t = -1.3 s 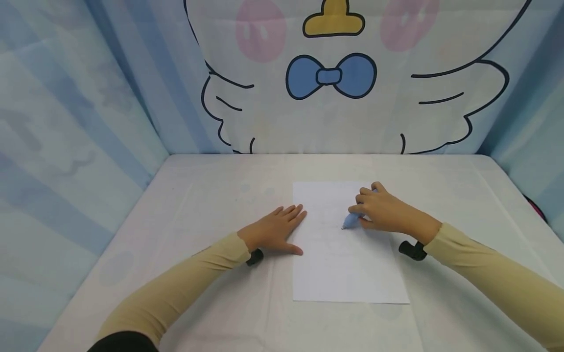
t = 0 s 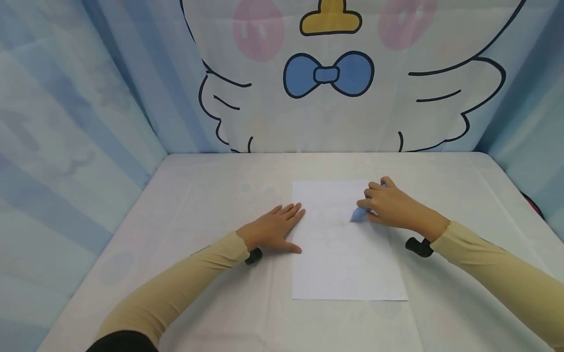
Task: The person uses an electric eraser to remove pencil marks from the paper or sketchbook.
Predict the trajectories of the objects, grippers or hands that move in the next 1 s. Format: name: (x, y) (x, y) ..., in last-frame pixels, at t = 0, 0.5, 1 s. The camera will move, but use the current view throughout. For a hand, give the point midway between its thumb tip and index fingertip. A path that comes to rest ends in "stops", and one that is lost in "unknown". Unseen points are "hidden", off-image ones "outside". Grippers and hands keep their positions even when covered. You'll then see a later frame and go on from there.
light blue electric eraser: (362, 210) (350, 211) (353, 210)
right hand: (364, 212) (351, 212) (355, 209)

